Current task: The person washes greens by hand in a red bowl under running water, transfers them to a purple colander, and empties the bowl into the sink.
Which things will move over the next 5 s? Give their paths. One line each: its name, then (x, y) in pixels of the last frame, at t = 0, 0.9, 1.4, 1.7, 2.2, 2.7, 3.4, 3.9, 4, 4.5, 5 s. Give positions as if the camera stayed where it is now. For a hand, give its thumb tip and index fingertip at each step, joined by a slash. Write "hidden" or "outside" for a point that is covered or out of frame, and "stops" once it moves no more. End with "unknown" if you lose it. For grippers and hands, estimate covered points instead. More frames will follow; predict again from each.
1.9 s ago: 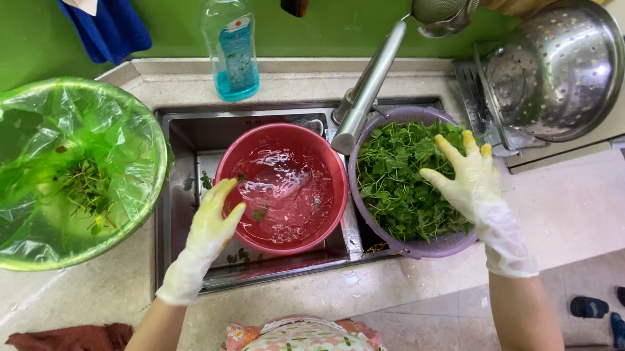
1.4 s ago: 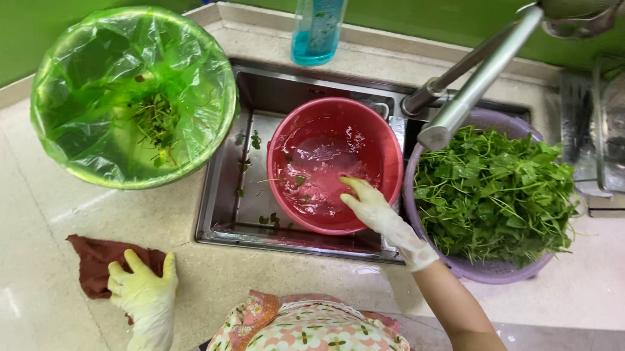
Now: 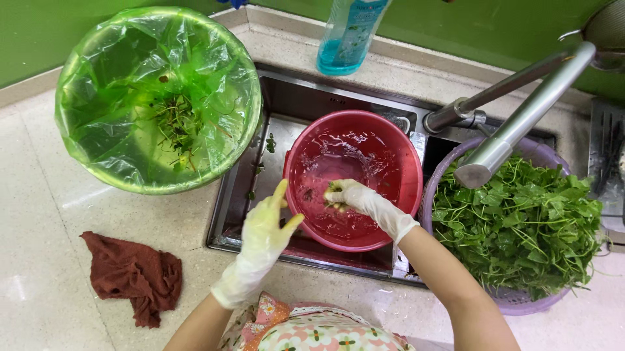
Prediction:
reddish-brown cloth: (134, 276) (352, 194) (350, 165) (347, 168) (342, 165) (347, 160) (357, 176) (369, 149) (353, 155) (352, 182) (373, 209)
left hand: (298, 217)/(283, 182) (328, 177)/(331, 168) (323, 154)/(324, 153) (324, 184)/(330, 171) (320, 145)/(320, 149) (324, 159)/(337, 152) (345, 180)/(340, 175) (351, 143)/(350, 137) (336, 147)/(336, 143) (342, 163)/(353, 191) (368, 189)/(377, 184)
right hand: (327, 196)/(328, 198) (543, 225)/(573, 189) (341, 181)/(351, 165) (345, 157)/(348, 151) (343, 176)/(339, 153) (334, 166)/(333, 155) (354, 210)/(367, 169) (365, 168)/(365, 152) (354, 176)/(358, 156) (360, 193)/(353, 174) (370, 174)/(351, 173)

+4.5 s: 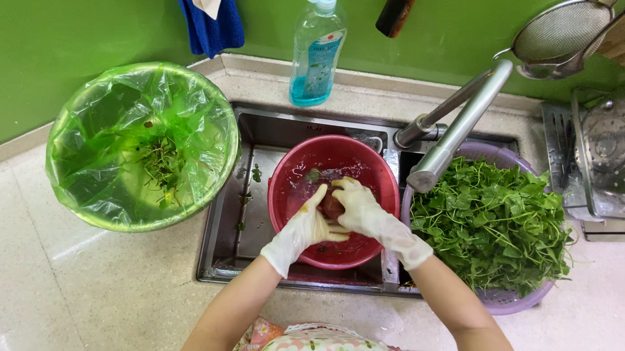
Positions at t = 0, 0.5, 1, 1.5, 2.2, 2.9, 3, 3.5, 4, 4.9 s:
reddish-brown cloth: (331, 206) (347, 225) (330, 204) (282, 189) (300, 194) (301, 203) (304, 204) (342, 224) (333, 212) (355, 240)
left hand: (323, 190)/(337, 215) (345, 210)/(355, 205) (357, 225)/(353, 215) (302, 201)/(303, 195) (320, 204)/(319, 206) (323, 212)/(323, 214) (326, 213)/(325, 218) (356, 232)/(358, 239) (358, 217)/(349, 220) (369, 259)/(370, 260)
right hand: (342, 215)/(334, 199) (345, 196)/(330, 198) (323, 191)/(309, 187) (290, 225)/(291, 224) (414, 226)/(414, 203) (411, 225)/(398, 224) (455, 221)/(447, 209) (354, 200)/(332, 191) (330, 196)/(318, 199) (344, 200)/(330, 203)

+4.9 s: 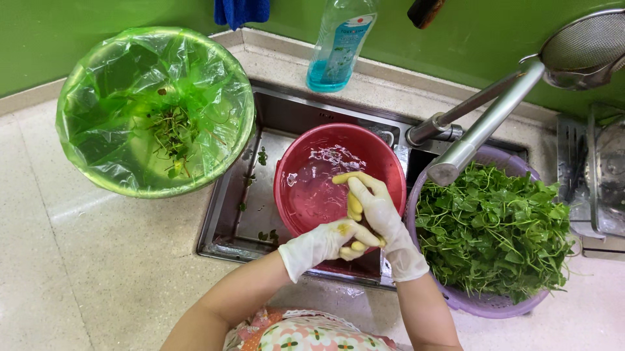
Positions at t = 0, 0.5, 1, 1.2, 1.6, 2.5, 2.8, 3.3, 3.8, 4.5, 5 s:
red plastic bucket: (340, 190) (340, 190) (361, 177) (343, 180) (334, 182) (301, 173) (307, 171) (308, 170) (311, 181) (314, 195) (307, 191)
reddish-brown cloth: (357, 224) (332, 196) (139, 252) (129, 254) stops
left hand: (371, 243)/(372, 244) (326, 213)/(319, 196) (222, 242)/(164, 222) (306, 260)/(302, 216) (321, 254)/(315, 245) (317, 217)/(303, 216) (318, 214)/(304, 212) (321, 198)/(306, 199) (296, 186)/(288, 195) (269, 186)/(273, 195) (249, 186)/(258, 196)
right hand: (352, 182)/(338, 184) (359, 190)/(353, 177) (371, 218)/(368, 232) (376, 224)/(370, 232) (377, 220)/(372, 220) (349, 169)/(341, 177) (367, 217)/(371, 205) (357, 235)/(359, 223) (366, 231)/(367, 214) (377, 216)/(378, 199) (383, 207)/(377, 189)

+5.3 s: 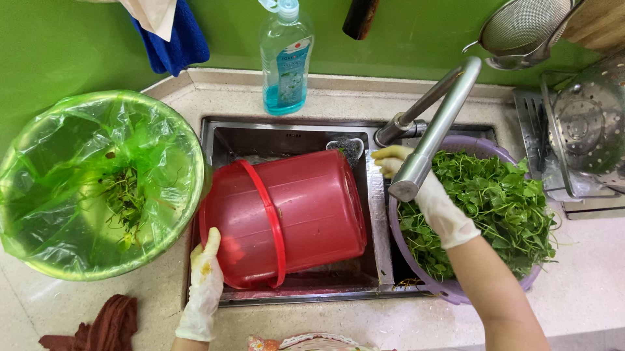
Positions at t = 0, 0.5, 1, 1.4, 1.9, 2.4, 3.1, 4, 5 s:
red plastic bucket: (281, 218) (306, 202) (293, 208) (293, 207) (295, 219) (276, 232) (292, 260) (504, 339) outside
metal faucet lever: (422, 129) (423, 129) (438, 135) (438, 135) (436, 134) (421, 135) (446, 151) stops
left hand: (212, 233)/(229, 239) (284, 216)/(284, 213) (276, 251)/(268, 238) (293, 290)/(295, 288) (277, 276)/(272, 268) (211, 259)/(215, 252) (261, 307)/(254, 293) outside (386, 249)/(391, 238)
right hand: (386, 168)/(377, 160) (416, 137)/(415, 133) (358, 161)/(355, 167) (362, 172)/(358, 153) (414, 145)/(429, 141) (409, 141)/(424, 146) (408, 284)/(421, 260) outside outside

